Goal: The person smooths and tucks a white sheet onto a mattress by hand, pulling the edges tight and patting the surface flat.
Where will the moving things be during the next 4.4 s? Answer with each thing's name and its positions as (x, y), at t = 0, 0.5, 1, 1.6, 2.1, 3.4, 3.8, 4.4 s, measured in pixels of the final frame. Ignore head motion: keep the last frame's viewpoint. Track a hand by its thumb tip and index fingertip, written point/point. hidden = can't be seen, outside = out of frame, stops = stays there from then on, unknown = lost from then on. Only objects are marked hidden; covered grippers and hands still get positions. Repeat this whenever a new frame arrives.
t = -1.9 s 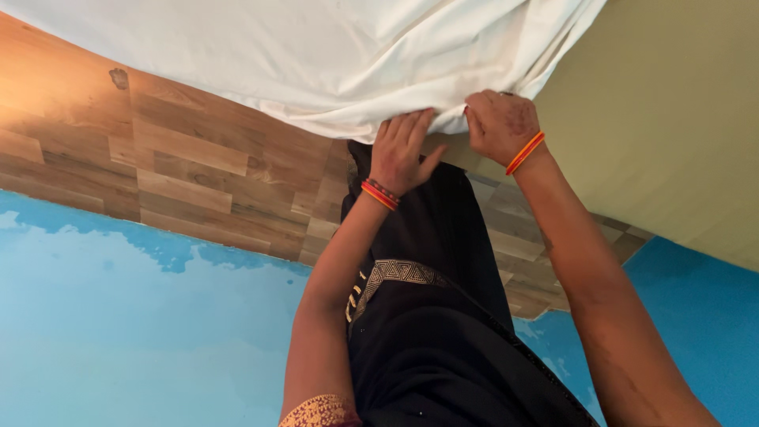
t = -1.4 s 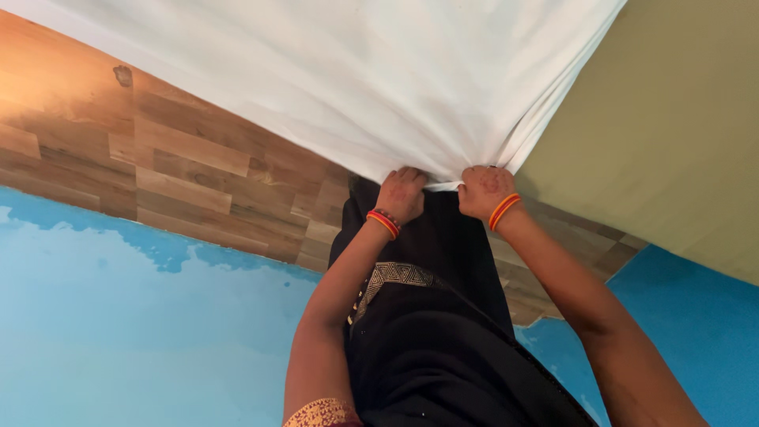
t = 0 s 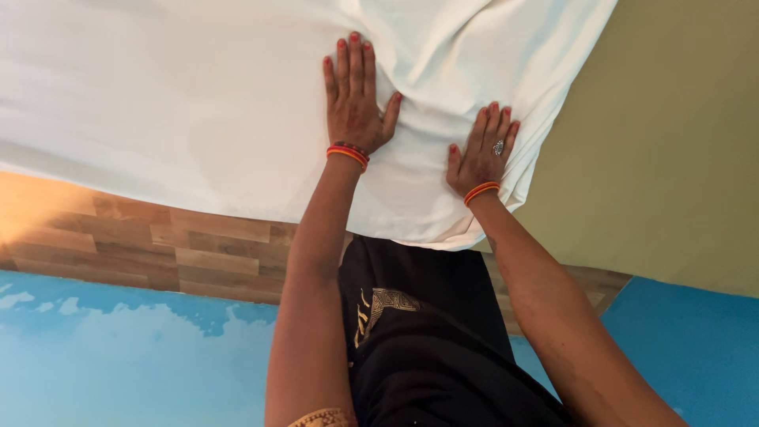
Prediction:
white bed sheet: (302, 104) (305, 94) (322, 103) (324, 88) (312, 80) (301, 82) (326, 111) (344, 124)
left hand: (394, 89)/(353, 42) (364, 66)/(307, 42) (362, 73)/(305, 42) (361, 75)/(307, 44) (356, 83)/(302, 50) (430, 94)/(426, 40) (451, 160)/(430, 116) (447, 145)/(427, 100)
right hand: (455, 143)/(487, 108) (452, 143)/(485, 106) (442, 147)/(471, 108) (473, 79)/(505, 27) (471, 74)/(502, 21) (464, 70)/(495, 16) (463, 68)/(493, 19) (498, 91)/(506, 63)

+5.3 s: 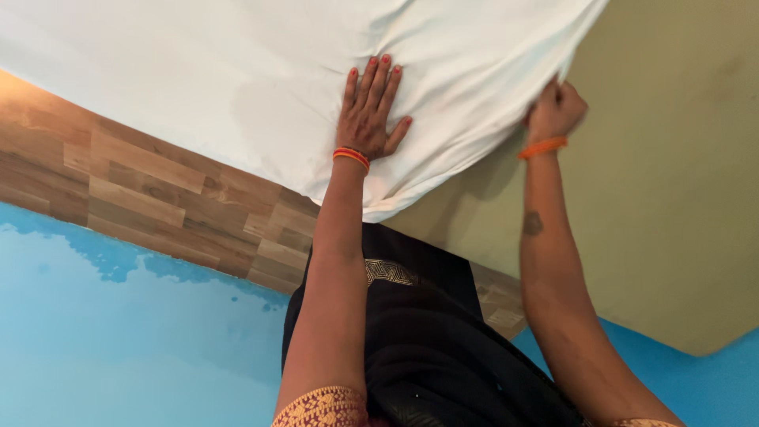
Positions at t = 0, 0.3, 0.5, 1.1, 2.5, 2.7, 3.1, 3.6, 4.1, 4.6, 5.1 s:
white bed sheet: (320, 81) (356, 88) (355, 91) (342, 101) (349, 78) (354, 79) (363, 89) (357, 83) (346, 65) (346, 60) (339, 50)
left hand: (406, 118)/(395, 65) (405, 109)/(393, 57) (403, 106)/(391, 54) (390, 95)/(384, 50) (408, 141)/(389, 102) (426, 195)/(422, 159) (411, 205)/(410, 195) (401, 209)/(400, 199) (398, 203)/(396, 195) (421, 157)/(420, 144) (446, 73)/(428, 21)
right hand: (553, 76)/(547, 104) (561, 161)/(561, 175) (538, 166)/(554, 158) (477, 139)/(476, 136) (458, 235)/(468, 236) (463, 228)/(470, 220) (469, 202)/(477, 189) (489, 210)/(477, 193) (476, 214)/(476, 209) (473, 215)/(474, 209) (468, 145)/(476, 121)

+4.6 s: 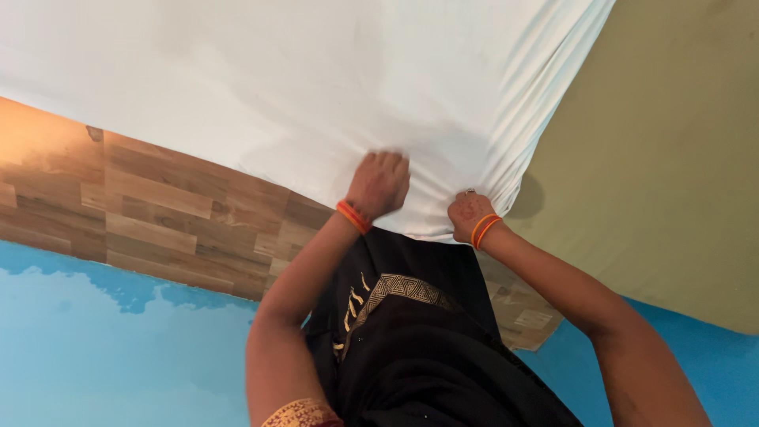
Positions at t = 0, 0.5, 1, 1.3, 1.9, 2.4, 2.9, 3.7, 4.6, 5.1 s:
white bed sheet: (326, 95) (316, 89) (310, 75) (321, 64) (297, 65) (293, 71) (311, 82) (326, 90) (311, 83) (343, 98)
left hand: (403, 177)/(401, 164) (417, 98)/(394, 55) (400, 118)/(376, 76) (403, 118)/(380, 74) (395, 114)/(370, 73) (390, 113)/(366, 73) (387, 108)/(365, 67) (414, 104)/(379, 59) (400, 88)/(365, 43) (396, 86)/(360, 43)
right hand: (462, 225)/(463, 220) (446, 161)/(451, 139) (464, 86)/(497, 42) (467, 88)/(503, 43) (459, 80)/(491, 34) (453, 80)/(485, 33) (451, 80)/(483, 37) (428, 51)/(458, 9) (501, 19)/(476, 16) (555, 77)/(555, 102)

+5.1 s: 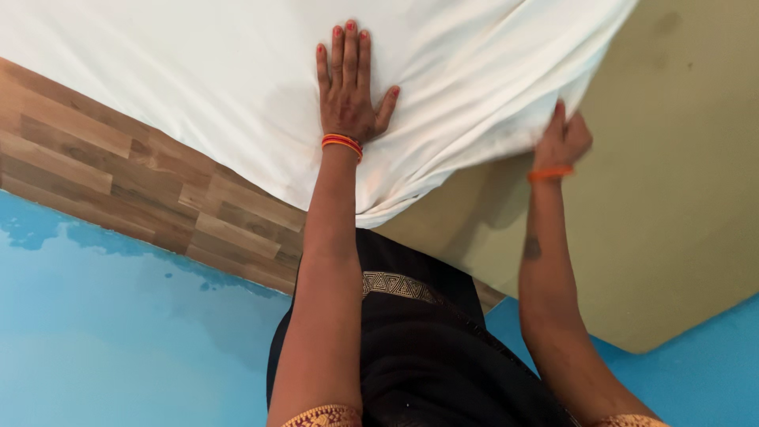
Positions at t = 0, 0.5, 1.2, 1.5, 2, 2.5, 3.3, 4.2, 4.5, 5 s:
white bed sheet: (332, 83) (360, 89) (361, 92) (355, 106) (351, 116) (347, 117) (335, 97) (339, 45) (337, 19) outside
left hand: (393, 85)/(359, 30) (390, 77)/(355, 22) (386, 78)/(352, 24) (399, 128)/(381, 101) (386, 206)/(389, 200) (378, 176)/(378, 170) (373, 219)/(378, 214) (394, 0)/outside outside (383, 4)/outside
right hand: (561, 104)/(555, 130) (536, 162)/(578, 144) (465, 130)/(491, 96) (465, 130)/(492, 95) (460, 126)/(485, 90) (438, 202)/(437, 182) (435, 218)/(441, 217) (441, 103)/(474, 63) (442, 111)/(477, 72) (505, 58)/(550, 9)

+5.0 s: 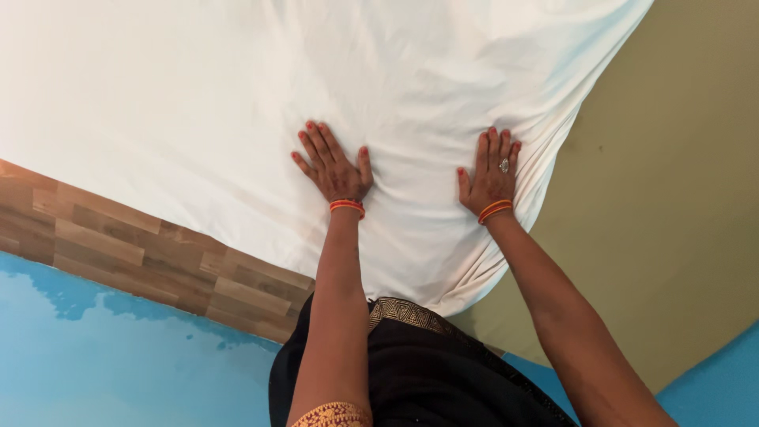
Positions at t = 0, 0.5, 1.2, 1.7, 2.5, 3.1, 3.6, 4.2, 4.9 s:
white bed sheet: (320, 128) (324, 125) (314, 127) (314, 138) (354, 171) (346, 166) (343, 171) (373, 166) (361, 164)
left hand: (362, 147)/(318, 124) (360, 144)/(315, 121) (358, 137)/(313, 116) (354, 135)/(309, 114) (451, 169)/(426, 135) (444, 164)/(421, 131) (440, 162)/(416, 129) stops
right hand: (462, 169)/(487, 134) (460, 165)/(485, 128) (460, 159)/(483, 120) (456, 158)/(479, 121) (467, 145)/(483, 120) (535, 123)/(519, 118) (547, 136)/(545, 157) (558, 202)/(586, 179) (459, 145)/(466, 138)

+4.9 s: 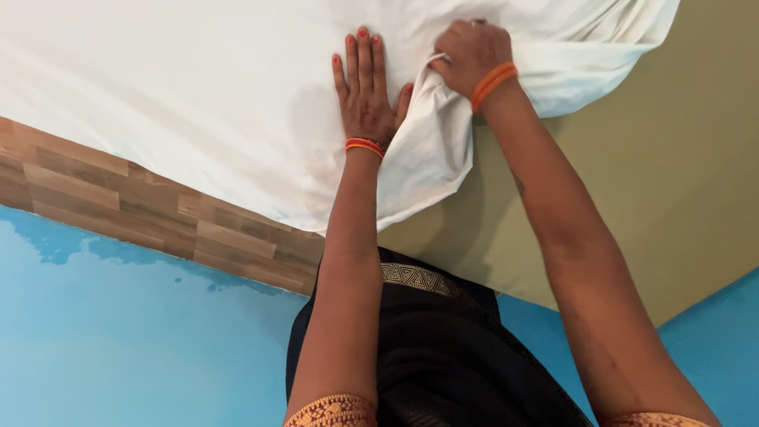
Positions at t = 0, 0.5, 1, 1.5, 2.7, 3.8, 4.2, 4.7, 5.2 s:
white bed sheet: (308, 90) (313, 86) (316, 94) (344, 111) (337, 45) (343, 119) (363, 130) (361, 140) (325, 129)
left hand: (408, 82)/(371, 35) (405, 72)/(367, 25) (405, 72)/(366, 25) (401, 64)/(363, 21) (396, 61)/(359, 7) (399, 59)/(363, 16) (446, 208)/(435, 188) (423, 241)/(422, 238) (416, 265)/(412, 257)
right hand: (434, 65)/(443, 54) (509, 131)/(511, 122) (489, 122)/(481, 112) (562, 232)/(585, 222) (454, 118)/(467, 71) (458, 111)/(467, 65) (449, 101)/(460, 55) (426, 94)/(433, 47) (414, 108)/(437, 57)

